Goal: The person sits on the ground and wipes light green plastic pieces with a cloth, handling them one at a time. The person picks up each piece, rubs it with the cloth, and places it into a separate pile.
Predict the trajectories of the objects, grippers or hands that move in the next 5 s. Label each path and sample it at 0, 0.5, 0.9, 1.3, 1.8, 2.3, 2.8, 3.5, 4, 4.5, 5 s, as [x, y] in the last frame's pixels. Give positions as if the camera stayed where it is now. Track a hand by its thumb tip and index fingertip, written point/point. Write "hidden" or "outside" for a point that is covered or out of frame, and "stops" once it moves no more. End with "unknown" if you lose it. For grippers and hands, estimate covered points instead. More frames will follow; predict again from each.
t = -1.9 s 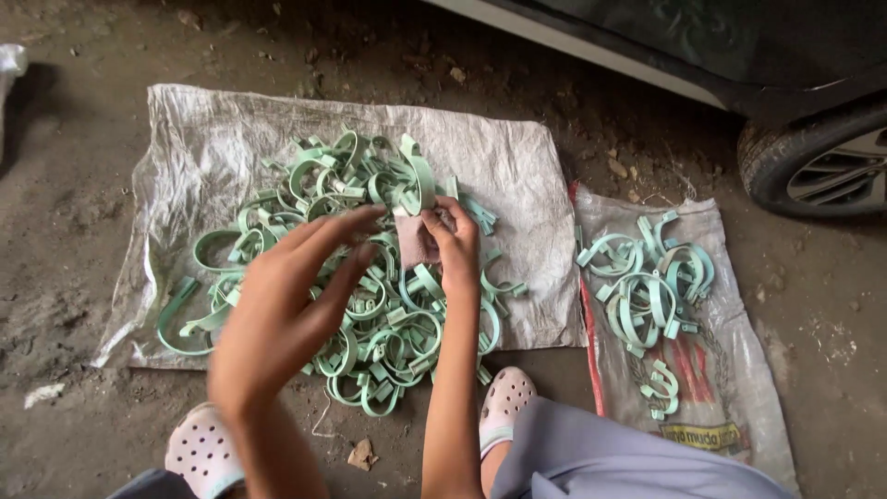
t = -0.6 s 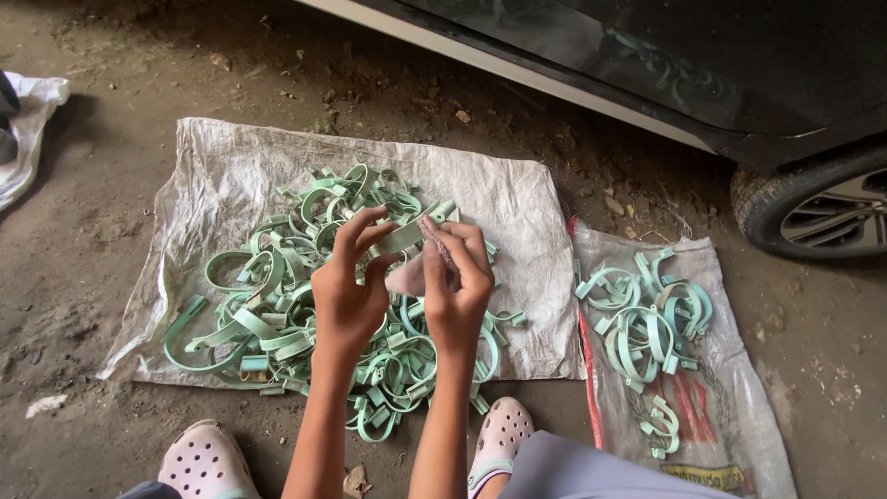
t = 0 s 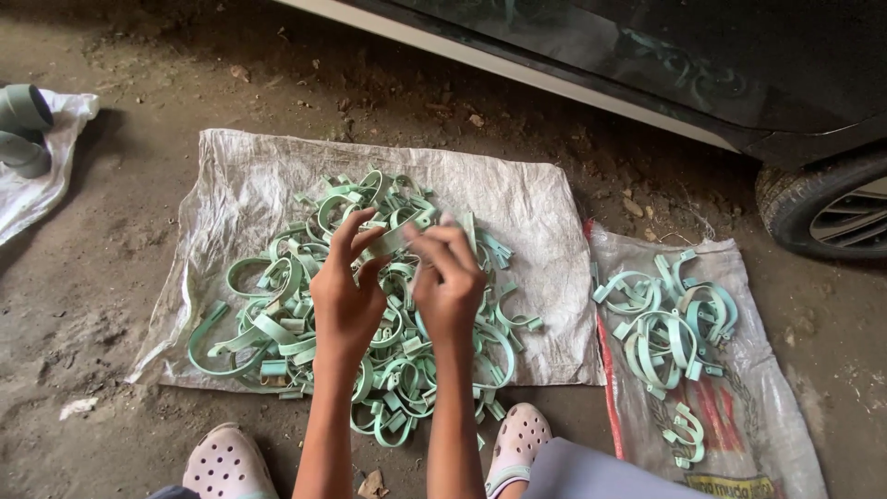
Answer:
light green plastic pipe clamp: [392, 238] [396, 238] [385, 246] [377, 247] [391, 249] [381, 245] [370, 254] [368, 221] [324, 204] [371, 242] [374, 240]
pinkish wiping cloth: [434, 249] [429, 251] [410, 253] [382, 281] [404, 273] [394, 261] [400, 287] [406, 265] [369, 273] [401, 247] [401, 256]
left hand: [372, 254]/[369, 210] [368, 253]/[371, 205] [367, 264]/[367, 210] [365, 261]/[351, 206] [382, 265]/[374, 213] [371, 258]/[362, 208] [360, 268]/[352, 204] [387, 249]/[372, 230] [351, 240]/[329, 223] [379, 250]/[373, 229] [371, 254]/[373, 236]
right hand: [433, 235]/[420, 228] [432, 234]/[410, 228] [427, 232]/[405, 229] [420, 241]/[399, 239] [418, 235]/[408, 228] [409, 235]/[389, 241] [405, 238]/[398, 244] [401, 243]/[416, 238] [383, 249]/[376, 253] [401, 234]/[394, 226] [409, 238]/[390, 233]

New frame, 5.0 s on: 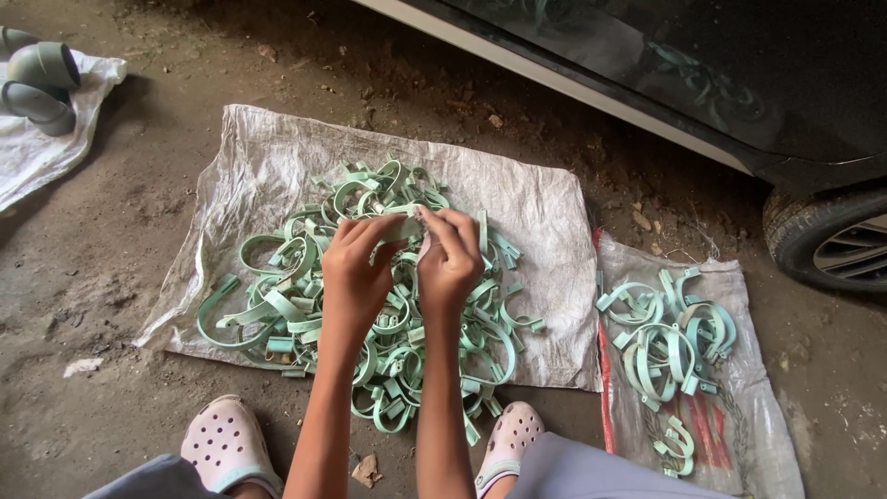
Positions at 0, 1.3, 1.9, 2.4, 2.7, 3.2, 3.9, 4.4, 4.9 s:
light green plastic pipe clamp: [402, 223] [380, 223] [429, 230] [438, 225] [437, 223] [441, 219] [421, 235] [421, 234] [431, 235]
pinkish wiping cloth: [425, 241] [403, 238] [444, 261] [468, 255] [468, 261] [455, 259] [451, 246] [454, 254] [444, 266]
left hand: [398, 237]/[402, 219] [380, 237]/[384, 216] [419, 250]/[414, 219] [416, 243]/[416, 230] [411, 244]/[410, 225] [414, 240]/[422, 217] [407, 246]/[411, 230] [395, 246]/[402, 233] [409, 250]/[414, 235]
right hand: [434, 225]/[418, 217] [395, 225]/[382, 234] [494, 218]/[495, 202] [521, 239]/[527, 227] [528, 235]/[532, 226] [510, 228]/[512, 215] [457, 231]/[452, 210] [463, 230]/[455, 209] [474, 231]/[466, 215]

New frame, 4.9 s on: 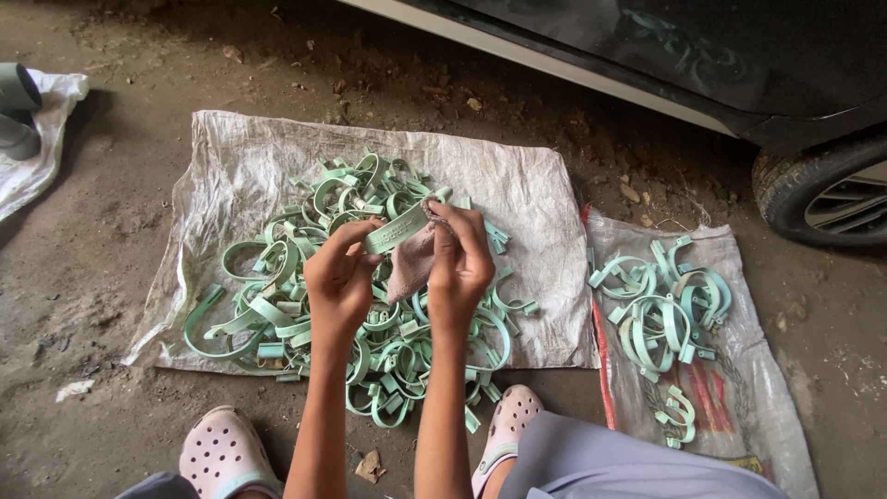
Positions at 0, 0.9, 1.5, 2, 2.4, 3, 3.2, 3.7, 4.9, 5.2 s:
light green plastic pipe clamp: [398, 230] [379, 225] [375, 223] [360, 219] [381, 206] [427, 241] [433, 249] [401, 244] [378, 242] [359, 232]
pinkish wiping cloth: [413, 261] [400, 247] [392, 279] [380, 271] [405, 269] [445, 252] [451, 224] [450, 252] [440, 262] [403, 349]
left hand: [378, 248]/[382, 232] [373, 238]/[376, 224] [365, 237]/[368, 224] [344, 234]/[347, 218] [342, 229]/[361, 211] [397, 256]/[413, 228] [431, 261]/[435, 228] [414, 248]/[423, 234] [396, 257]/[402, 241] [369, 240]/[365, 223]
right hand: [442, 222]/[430, 206] [413, 235]/[388, 228] [418, 226]/[398, 213] [400, 227]/[382, 215] [462, 221]/[466, 197] [489, 222]/[492, 198] [488, 235]/[491, 212] [485, 219]/[475, 215] [448, 225]/[427, 236] [383, 358]/[377, 362]

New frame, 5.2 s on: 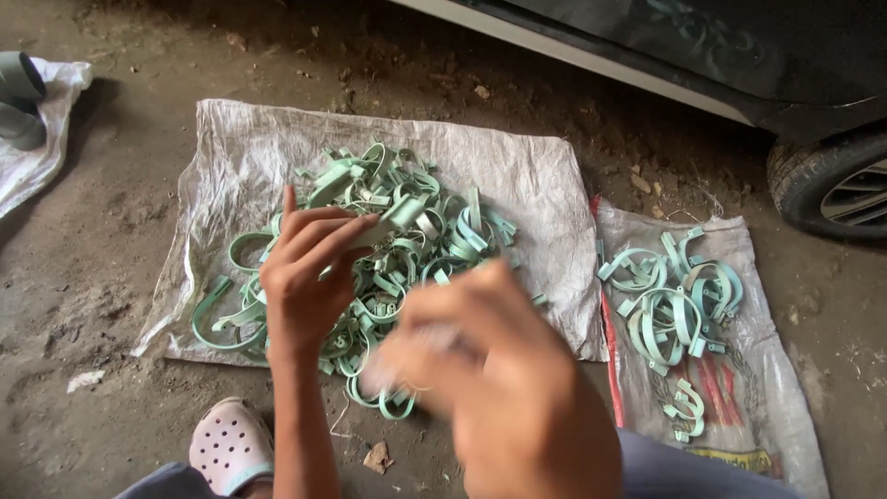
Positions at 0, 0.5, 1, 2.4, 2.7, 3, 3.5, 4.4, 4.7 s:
light green plastic pipe clamp: [363, 230] [355, 228] [327, 221] [315, 220] [324, 226] [332, 227] [348, 225] [365, 230] [348, 221]
pinkish wiping cloth: [409, 355] [416, 386] [425, 422] [359, 224] [370, 219] [374, 232] [383, 231] [405, 227] [437, 225]
left hand: [373, 238]/[369, 221] [367, 232]/[361, 214] [337, 229]/[323, 209] [328, 225]/[318, 203] [329, 224]/[316, 207] [340, 228]/[324, 211] [355, 229]/[341, 212] [376, 233]/[364, 215] [352, 226]/[354, 208]

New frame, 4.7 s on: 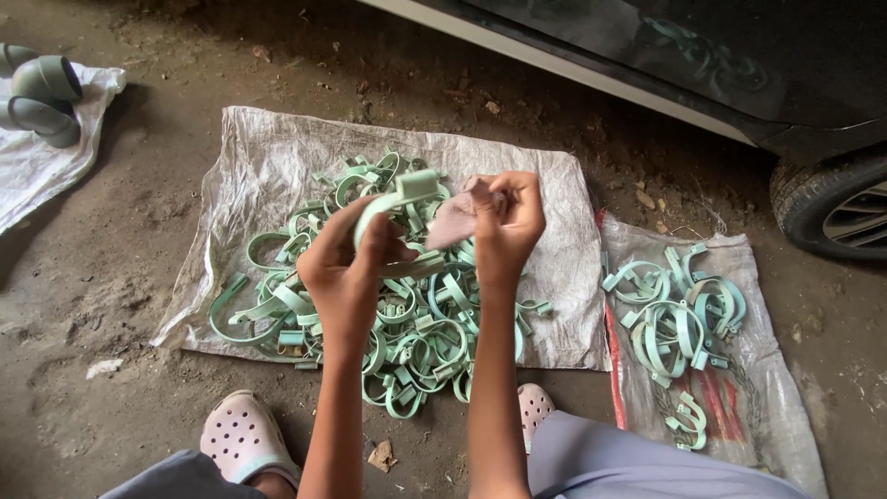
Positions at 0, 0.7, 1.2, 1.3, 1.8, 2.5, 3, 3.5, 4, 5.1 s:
light green plastic pipe clamp: [376, 211] [325, 244] [314, 247] [317, 248] [321, 244] [328, 247] [321, 246] [376, 215] [417, 220] [385, 201]
pinkish wiping cloth: [455, 219] [409, 249] [372, 231] [368, 232] [365, 236] [376, 237] [383, 239] [416, 244] [437, 256] [461, 232]
left hand: [380, 216]/[381, 199] [291, 211]/[316, 188] [270, 216]/[287, 189] [273, 222]/[281, 197] [277, 220]/[276, 198] [286, 215]/[290, 196] [267, 214]/[281, 194] [344, 205]/[332, 175] [418, 231]/[415, 206] [371, 208]/[380, 201]
right hand: [473, 178]/[488, 195] [399, 213]/[407, 200] [376, 214]/[369, 209] [371, 218]/[365, 210] [378, 211]/[397, 196] [388, 207]/[400, 208] [406, 207]/[431, 203] [434, 188]/[449, 193] [461, 182]/[477, 185] [477, 191]/[490, 193]

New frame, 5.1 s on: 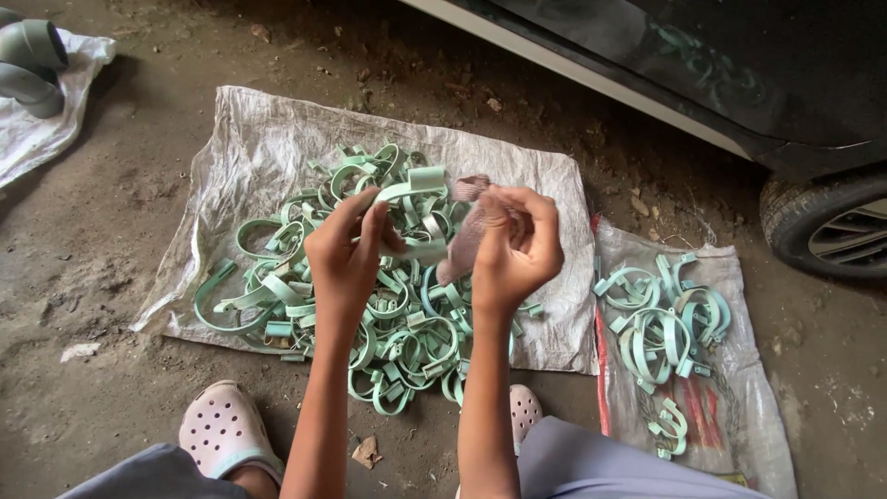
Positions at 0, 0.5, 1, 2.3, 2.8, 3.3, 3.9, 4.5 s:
light green plastic pipe clamp: [391, 197] [392, 200] [397, 211] [409, 206] [369, 255] [367, 257] [449, 214] [415, 191]
pinkish wiping cloth: [468, 233] [434, 214] [426, 210] [446, 211] [414, 258] [400, 257] [471, 239] [400, 254]
left hand: [376, 203]/[385, 196] [386, 208]/[382, 195] [403, 212]/[390, 200] [393, 214]/[396, 207] [351, 206]/[377, 197] [347, 209]/[377, 227] [447, 259]/[413, 216] [385, 229]/[373, 204]
right hand: [487, 191]/[501, 194] [447, 182]/[448, 180] [425, 186]/[418, 195] [451, 186]/[440, 197] [413, 216]/[414, 214] [385, 213]/[386, 209] [487, 185]/[497, 184] [418, 214]/[419, 211]

